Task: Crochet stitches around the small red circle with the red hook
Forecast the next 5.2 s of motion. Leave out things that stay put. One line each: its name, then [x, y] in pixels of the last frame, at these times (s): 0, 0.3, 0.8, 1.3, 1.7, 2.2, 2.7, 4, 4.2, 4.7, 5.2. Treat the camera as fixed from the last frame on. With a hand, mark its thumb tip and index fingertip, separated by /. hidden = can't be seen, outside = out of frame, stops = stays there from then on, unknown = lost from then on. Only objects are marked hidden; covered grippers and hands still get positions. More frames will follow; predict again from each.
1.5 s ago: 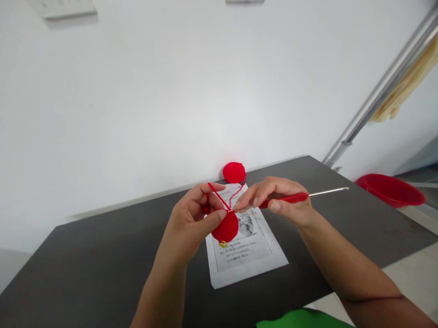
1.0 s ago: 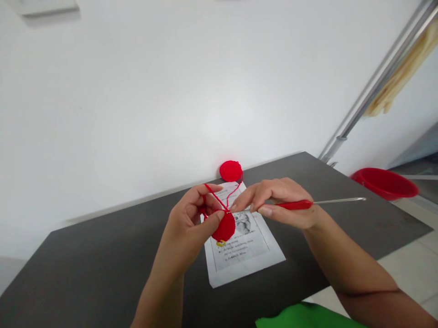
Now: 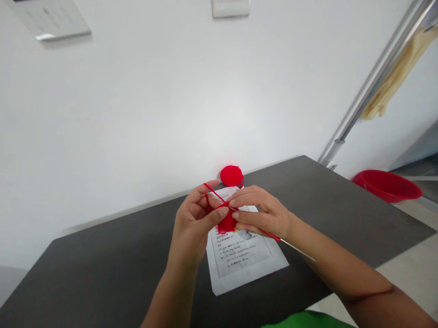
red-handled crochet hook: [266, 232] [253, 228] [279, 204] [270, 219] [271, 223] [255, 223] [263, 230] [277, 211] [271, 222] [272, 207] [275, 202]
small red crocheted circle: [227, 220] [223, 208] [219, 210] [223, 226] [220, 219] [219, 204] [214, 224] [211, 224] [218, 225] [226, 224] [222, 229]
left hand: [231, 206]/[218, 184] [225, 198]/[213, 178] [219, 203]/[216, 208] [227, 216]/[225, 194] [228, 212]/[225, 189] [221, 199]/[213, 179] [219, 218]/[230, 196] [225, 218]/[223, 200] [233, 220]/[229, 192] [223, 211]/[220, 197] [221, 213]/[219, 201]
right hand: [237, 224]/[229, 221] [230, 213]/[228, 211] [243, 206]/[240, 209] [241, 226]/[230, 221] [239, 226]/[227, 222] [228, 209]/[223, 206] [232, 229]/[225, 221] [250, 220]/[242, 217] [243, 229]/[232, 225] [249, 213]/[242, 211] [254, 210]/[246, 213]

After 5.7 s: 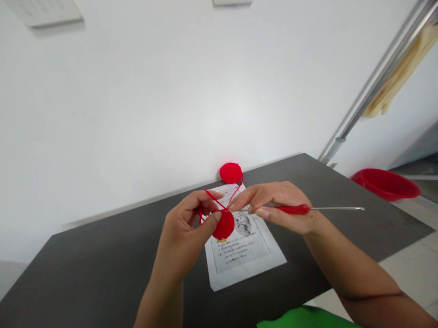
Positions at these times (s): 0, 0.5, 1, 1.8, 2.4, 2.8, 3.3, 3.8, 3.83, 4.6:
red-handled crochet hook: [289, 210] [274, 225] [256, 229] [281, 199] [267, 219] [270, 221] [264, 212] [263, 217] [265, 218] [279, 216]
small red crocheted circle: [222, 225] [225, 218] [226, 209] [217, 207] [216, 218] [217, 215] [220, 209] [215, 218] [216, 220] [198, 216]
left hand: [219, 210]/[221, 198] [221, 209]/[219, 199] [227, 198]/[219, 182] [216, 202]/[213, 207] [221, 209]/[220, 194] [227, 212]/[225, 190] [227, 203]/[218, 178] [224, 214]/[230, 192] [223, 215]/[230, 193] [207, 209]/[220, 192]
right hand: [255, 213]/[253, 220] [237, 222]/[232, 220] [234, 222]/[230, 217] [243, 202]/[242, 207] [239, 224]/[224, 216] [237, 224]/[226, 220] [235, 205]/[226, 205] [230, 217]/[223, 213] [230, 218]/[224, 214] [249, 223]/[236, 222]

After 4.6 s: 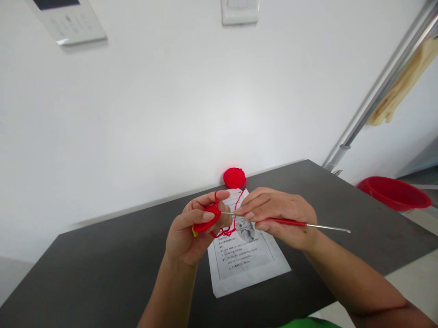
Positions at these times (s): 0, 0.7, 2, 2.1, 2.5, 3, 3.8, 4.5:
red-handled crochet hook: [285, 221] [293, 229] [278, 223] [275, 229] [278, 211] [276, 210] [292, 214] [276, 227]
small red crocheted circle: [207, 219] [206, 221] [223, 221] [224, 223] [224, 224] [223, 229] [226, 230] [230, 217]
left hand: [215, 212]/[228, 196] [215, 218]/[227, 204] [235, 221]/[233, 199] [237, 220]/[233, 195] [229, 211]/[229, 202] [226, 216]/[225, 205] [227, 215]/[230, 205] [226, 209]/[227, 197]
right hand: [256, 227]/[244, 226] [258, 239]/[245, 237] [246, 229]/[238, 222] [244, 228]/[238, 222] [247, 219]/[244, 215] [248, 217]/[244, 214] [257, 221]/[256, 225] [243, 225]/[239, 220]

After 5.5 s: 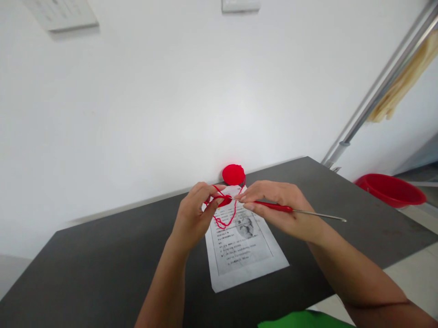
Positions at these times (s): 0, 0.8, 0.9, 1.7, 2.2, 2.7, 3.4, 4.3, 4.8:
red-handled crochet hook: [281, 208] [275, 215] [274, 216] [252, 230] [269, 221] [279, 218] [286, 219] [278, 205] [276, 203]
small red crocheted circle: [222, 201] [219, 211] [219, 211] [223, 209] [218, 217] [201, 219] [201, 221] [223, 221] [223, 225]
left hand: [218, 197]/[222, 201] [224, 199]/[225, 199] [225, 200]/[225, 190] [233, 200]/[231, 181] [228, 208]/[234, 188] [210, 212]/[225, 195] [211, 218]/[222, 204] [226, 208]/[225, 196] [223, 210]/[224, 200]
right hand: [244, 205]/[240, 206] [244, 215]/[232, 213] [243, 215]/[232, 214] [227, 214]/[225, 213] [235, 218]/[229, 215] [249, 225]/[238, 223] [253, 228]/[243, 228] [250, 210]/[241, 208] [250, 211]/[242, 211]

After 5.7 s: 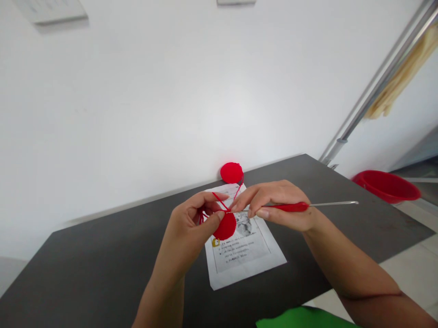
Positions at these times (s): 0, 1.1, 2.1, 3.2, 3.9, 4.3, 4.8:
red-handled crochet hook: [289, 207] [263, 219] [256, 214] [272, 213] [269, 216] [263, 218] [270, 218]
small red crocheted circle: [223, 225] [225, 213] [211, 195] [223, 219] [222, 214] [221, 202] [217, 218]
left hand: [224, 212]/[226, 200] [228, 199]/[222, 180] [209, 190]/[208, 175] [227, 213]/[226, 199] [233, 211]/[229, 185] [226, 199]/[217, 173] [226, 212]/[232, 189]
right hand: [254, 215]/[250, 224] [236, 218]/[230, 210] [231, 206]/[224, 204] [238, 218]/[235, 218] [238, 213]/[230, 213] [234, 204]/[228, 204] [233, 217]/[231, 213]

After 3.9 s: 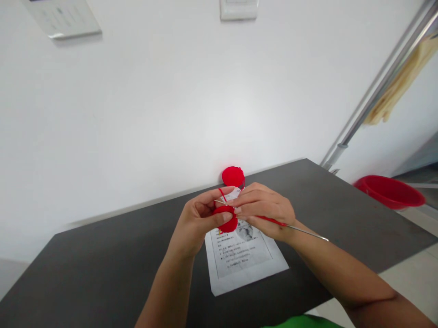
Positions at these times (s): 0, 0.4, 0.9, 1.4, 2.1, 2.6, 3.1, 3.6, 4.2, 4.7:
red-handled crochet hook: [272, 220] [265, 223] [272, 223] [279, 223] [285, 219] [276, 205] [281, 203] [290, 212] [291, 219] [289, 203]
small red crocheted circle: [226, 219] [224, 207] [221, 222] [205, 217] [218, 220] [224, 221] [224, 225] [226, 226] [226, 220] [230, 223]
left hand: [237, 216]/[233, 189] [229, 204]/[220, 178] [230, 216]/[235, 194] [215, 210]/[225, 188] [233, 218]/[231, 195] [227, 209]/[226, 200] [226, 212]/[226, 200] [226, 212]/[228, 205] [224, 214]/[233, 215] [225, 216]/[239, 220]
right hand: [242, 218]/[234, 217] [238, 209]/[232, 209] [237, 222]/[235, 218] [242, 219]/[238, 222] [250, 223]/[244, 221] [249, 211]/[247, 209] [253, 211]/[251, 211] [252, 217]/[253, 222] [246, 216]/[248, 224] [253, 209]/[257, 215]

